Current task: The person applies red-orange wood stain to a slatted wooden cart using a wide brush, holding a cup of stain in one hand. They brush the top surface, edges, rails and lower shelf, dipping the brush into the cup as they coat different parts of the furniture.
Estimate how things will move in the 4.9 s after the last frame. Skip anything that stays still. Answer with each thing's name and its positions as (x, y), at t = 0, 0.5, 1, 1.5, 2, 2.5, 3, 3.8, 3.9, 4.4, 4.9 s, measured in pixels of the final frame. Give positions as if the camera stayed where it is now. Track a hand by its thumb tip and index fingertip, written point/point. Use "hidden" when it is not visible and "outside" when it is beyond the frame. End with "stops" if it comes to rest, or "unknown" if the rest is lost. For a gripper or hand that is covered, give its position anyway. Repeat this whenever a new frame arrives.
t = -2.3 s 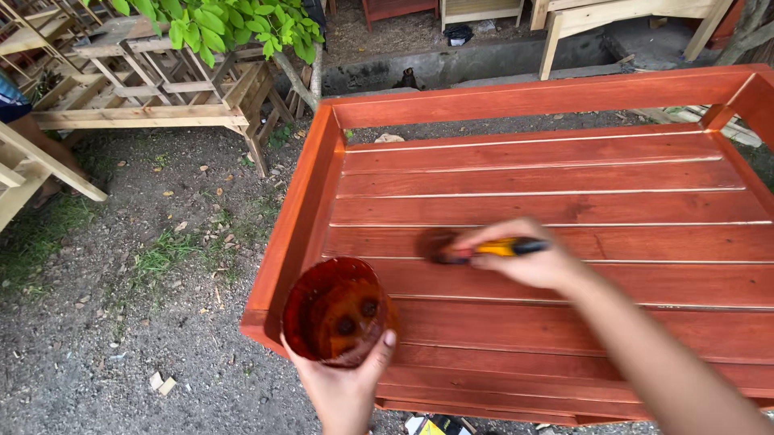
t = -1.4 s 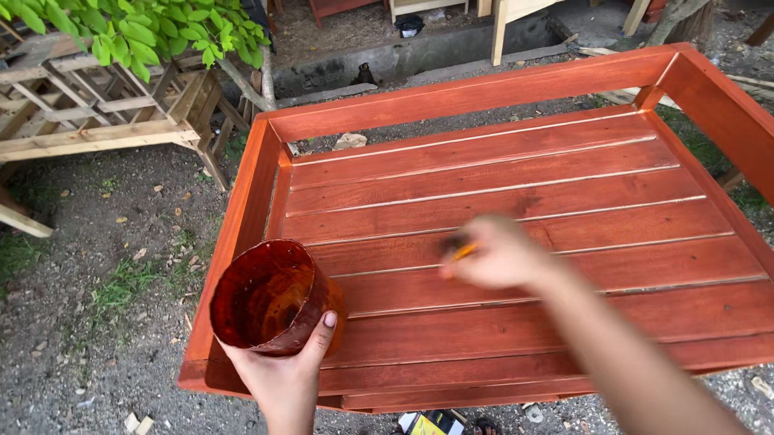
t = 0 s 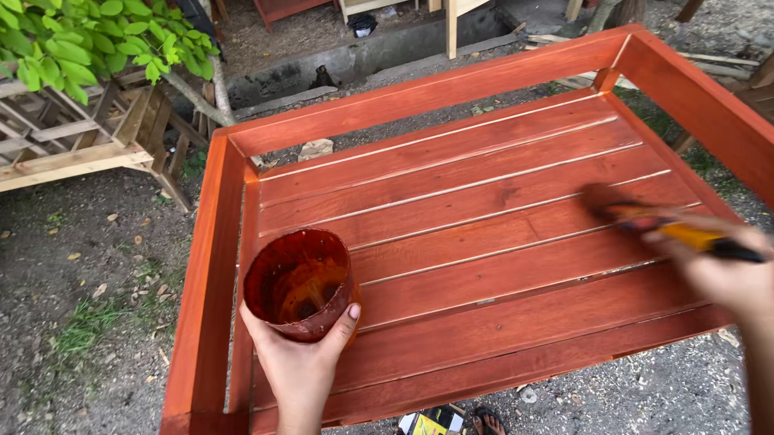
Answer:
cut plastic bottle cup of red-orange stain: (304, 288) (295, 284) (283, 299) (309, 251) (379, 264) (387, 268) (401, 265) (342, 221) (349, 203) (380, 162) (366, 175)
wide paintbrush with yellow and black handle: (663, 225) (390, 247) (615, 179) (439, 237) (440, 286) (417, 295) (439, 281) (601, 249) (565, 259) (511, 287) (587, 268)
left hand: (354, 307)/(270, 274) (349, 301)/(258, 271) (338, 314)/(251, 286) (346, 285)/(250, 232) (391, 296)/(344, 233) (405, 300)/(382, 236) (423, 296)/(407, 231) (359, 242)/(319, 191) (354, 225)/(324, 177) (383, 196)/(421, 176) (372, 201)/(345, 148)
right hand: (643, 236)/(641, 224) (405, 265)/(400, 239) (589, 191)/(614, 196) (443, 239)/(438, 223) (443, 288)/(435, 255) (418, 304)/(411, 277) (433, 287)/(434, 267) (567, 243)/(590, 221) (541, 257)/(559, 231) (491, 286)/(499, 255) (565, 270)/(574, 249)

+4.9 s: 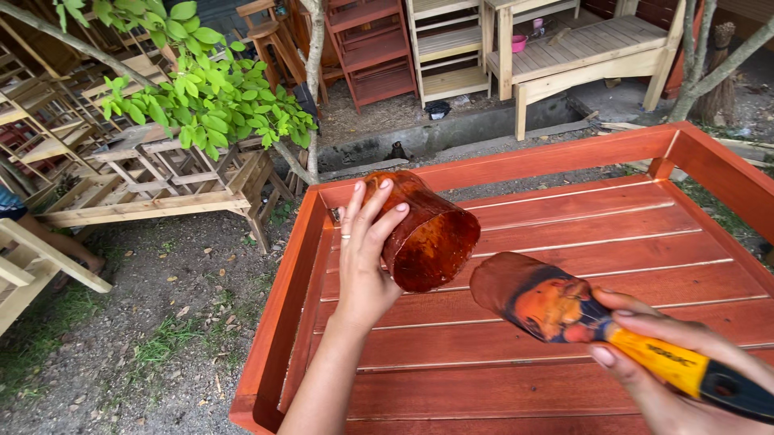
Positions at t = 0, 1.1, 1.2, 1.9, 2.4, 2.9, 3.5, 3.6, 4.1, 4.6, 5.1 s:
cut plastic bottle cup of red-orange stain: (420, 232) (347, 316) (350, 319) (354, 329) (341, 338) (358, 340) (532, 309) (606, 310) outside outside outside
wide paintbrush with yellow and black handle: (605, 329) (489, 255) (470, 263) (678, 267) (405, 355) (542, 333) (520, 344) (516, 346) (516, 346) (516, 346) (517, 322)
left hand: (423, 255)/(405, 208) (382, 332)/(303, 300) (384, 340)/(301, 307) (390, 349)/(312, 321) (381, 356)/(300, 331) (395, 366)/(316, 327) (577, 352)/(508, 275) (656, 362)/(574, 273) outside/(769, 303) (490, 332)/(459, 285) (453, 348)/(426, 308)
right hand: (603, 342)/(613, 322) (489, 233)/(501, 245) (473, 240)/(485, 254) (670, 254)/(683, 255) (420, 378)/(412, 347) (547, 361)/(537, 313) (728, 367)/(665, 321) outside/(711, 332) outside (573, 314)/(571, 290) (533, 349)/(506, 315)

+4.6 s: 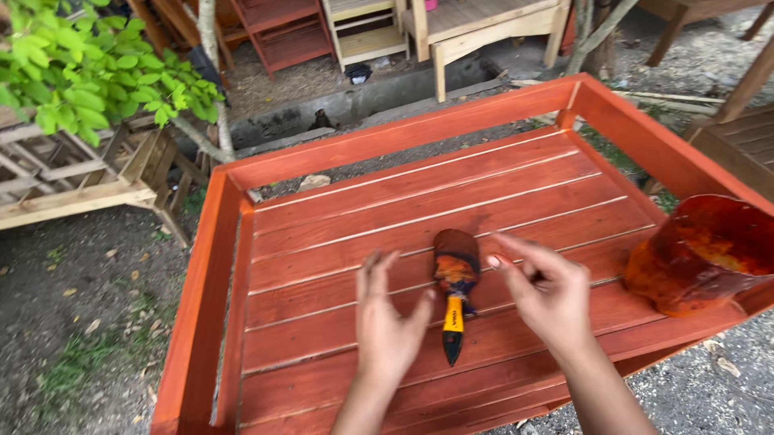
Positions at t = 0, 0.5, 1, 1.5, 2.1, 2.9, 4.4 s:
cut plastic bottle cup of red-orange stain: (699, 257) (699, 257) (699, 257) (699, 257) (699, 257) (664, 251) (455, 396)
wide paintbrush with yellow and black handle: (455, 294) (454, 277) (435, 245) (497, 244) (620, 325) outside (609, 415)
left hand: (430, 291)/(396, 250) (397, 312)/(366, 278) (344, 312)/(313, 281) (326, 317)/(295, 290) (513, 292)/(483, 246) (704, 306)/(625, 230) (483, 412)/(434, 389)
right hand: (502, 261)/(499, 239) (470, 299)/(443, 272) (434, 233)/(441, 221) (495, 241)/(501, 236) (613, 310)/(632, 310) outside (597, 415)/(598, 394)

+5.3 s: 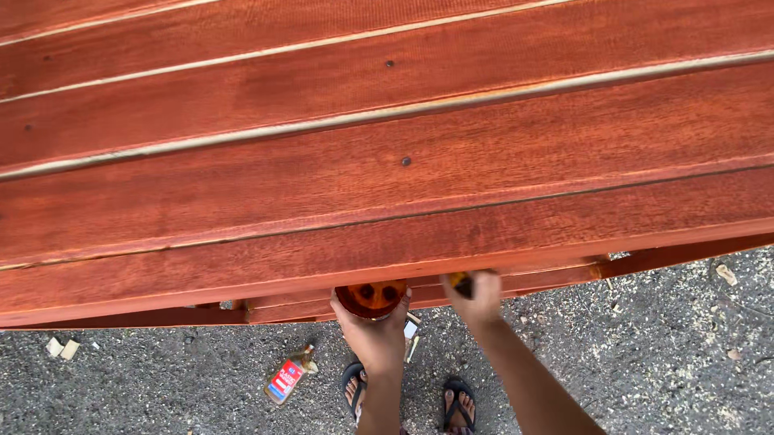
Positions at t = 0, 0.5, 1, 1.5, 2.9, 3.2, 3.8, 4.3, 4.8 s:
cut plastic bottle cup of red-orange stain: (370, 298) (339, 313) (327, 309) (351, 309) (549, 247) stops
wide paintbrush with yellow and black handle: (460, 283) (480, 293) (606, 264) (591, 299) (505, 310) (321, 298) (335, 265) (386, 294) (684, 300)
left hand: (407, 291)/(350, 276) (379, 302)/(316, 290) (370, 293)/(304, 285) (392, 294)/(324, 285) (383, 307)/(351, 292) (316, 345)/(282, 331) (285, 352)/(246, 341) (270, 338)/(246, 318) (187, 281)/(146, 232)
right hand: (444, 266)/(460, 266) (459, 276)/(457, 278) (569, 227)/(577, 225) (561, 287)/(571, 281) (488, 319)/(488, 302) (312, 300)/(321, 277) (367, 260)/(338, 248) (366, 302)/(376, 274) (669, 235)/(650, 172)

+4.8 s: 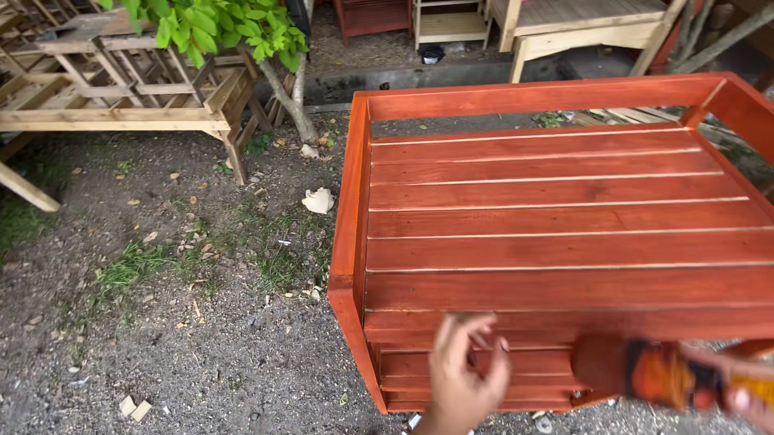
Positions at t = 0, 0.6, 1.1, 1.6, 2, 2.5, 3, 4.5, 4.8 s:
wide paintbrush with yellow and black handle: (714, 382) (473, 268) (480, 269) (473, 274) (559, 282) (687, 260) (446, 264) (722, 329) outside
left hand: (494, 340)/(488, 317) (445, 310)/(441, 281) (464, 294)/(462, 275) (458, 307)/(464, 283) (555, 317)/(560, 290) (623, 312)/(626, 262) (417, 298)/(414, 258) (471, 292)/(459, 269) (471, 291)/(459, 268)
right hand: (699, 347)/(684, 317) (476, 261)/(458, 257) (522, 260)/(530, 261) (500, 290)/(479, 269) (592, 299)/(565, 284) (704, 232)/(709, 228) (447, 247)/(443, 238) (703, 341)/(744, 302) outside

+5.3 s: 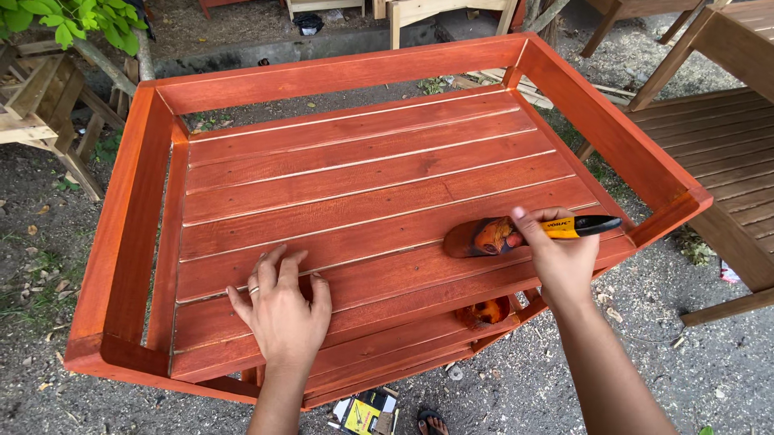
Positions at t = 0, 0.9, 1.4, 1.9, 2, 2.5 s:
wide paintbrush with yellow and black handle: (527, 232) (396, 256) (514, 199) (324, 206) (336, 209) (317, 226)
left hand: (314, 279)/(300, 257) (303, 264)/(291, 240) (197, 263)/(187, 237) (227, 270)/(221, 245) (227, 274)/(226, 248) (235, 278)/(236, 255)
right hand: (523, 211)/(528, 217) (399, 242)/(402, 229) (516, 188)/(521, 192) (315, 189)/(324, 179) (324, 192)/(333, 185) (335, 200)/(335, 210)

